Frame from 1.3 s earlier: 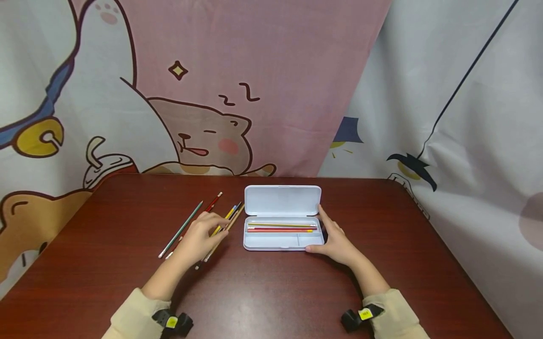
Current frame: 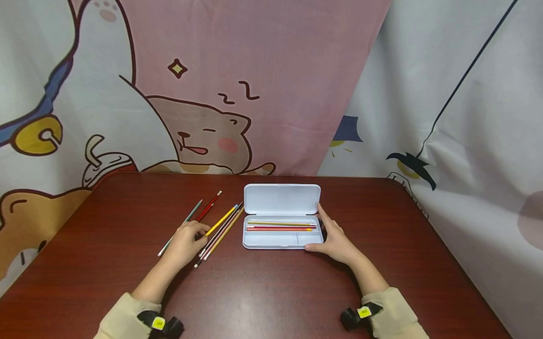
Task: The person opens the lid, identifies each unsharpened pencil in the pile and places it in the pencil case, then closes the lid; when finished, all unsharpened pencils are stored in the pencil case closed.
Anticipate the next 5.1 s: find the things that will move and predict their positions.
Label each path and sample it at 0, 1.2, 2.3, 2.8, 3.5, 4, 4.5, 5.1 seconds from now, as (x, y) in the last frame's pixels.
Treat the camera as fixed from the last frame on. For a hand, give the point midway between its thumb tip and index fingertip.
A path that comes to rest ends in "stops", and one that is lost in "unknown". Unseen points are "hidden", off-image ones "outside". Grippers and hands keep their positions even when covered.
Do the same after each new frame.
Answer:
yellow pencil: (212, 229) (214, 216) (264, 220) (278, 224) (283, 226) stops
left hand: (212, 235) (209, 224) (256, 224) (272, 225) (277, 226) (278, 226) (263, 225) (232, 227)

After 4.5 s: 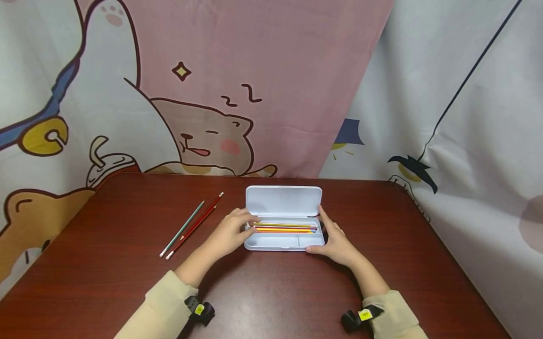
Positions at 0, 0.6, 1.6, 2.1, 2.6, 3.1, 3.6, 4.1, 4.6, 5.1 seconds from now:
black and silver pencil: (223, 232) (223, 232) (220, 232) (214, 225) (215, 220) (221, 212) (243, 213) (272, 215) (285, 222) (286, 225)
left hand: (264, 226) (233, 228) (215, 242) (208, 235) (204, 232) (206, 225) (230, 222) (255, 221) (272, 223) (277, 225)

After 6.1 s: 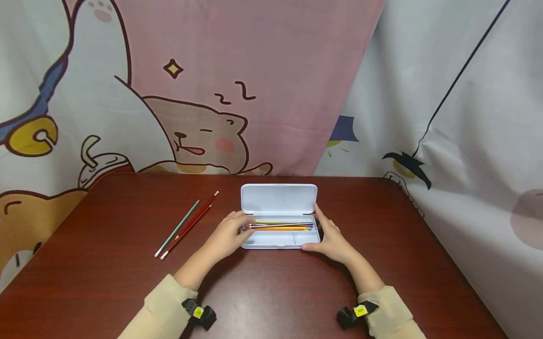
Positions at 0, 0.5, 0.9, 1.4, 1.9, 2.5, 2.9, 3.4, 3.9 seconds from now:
tan-gold pencil: (222, 237) (222, 237) (222, 237) (218, 234) (217, 232) (215, 226) (210, 212) (216, 205) (246, 213)
pink pencil: hidden hidden (215, 235) (205, 234) (201, 238) stops
left hand: (260, 228) (235, 233) (229, 238) (221, 239) (219, 238) (215, 232) (206, 221) (212, 215) (237, 219)

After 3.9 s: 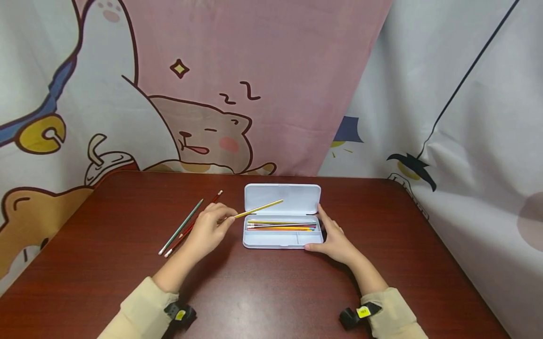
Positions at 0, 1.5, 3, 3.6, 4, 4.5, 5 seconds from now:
tan-gold pencil: (249, 212) (283, 224) (283, 224) (283, 224) (283, 224) (283, 224) hidden
left hand: (241, 218) (279, 225) (276, 197) (276, 189) (276, 199) (273, 213) (272, 237)
right hand: (317, 225) (317, 225) (317, 226) (317, 226) (318, 226) (322, 225) (322, 240)

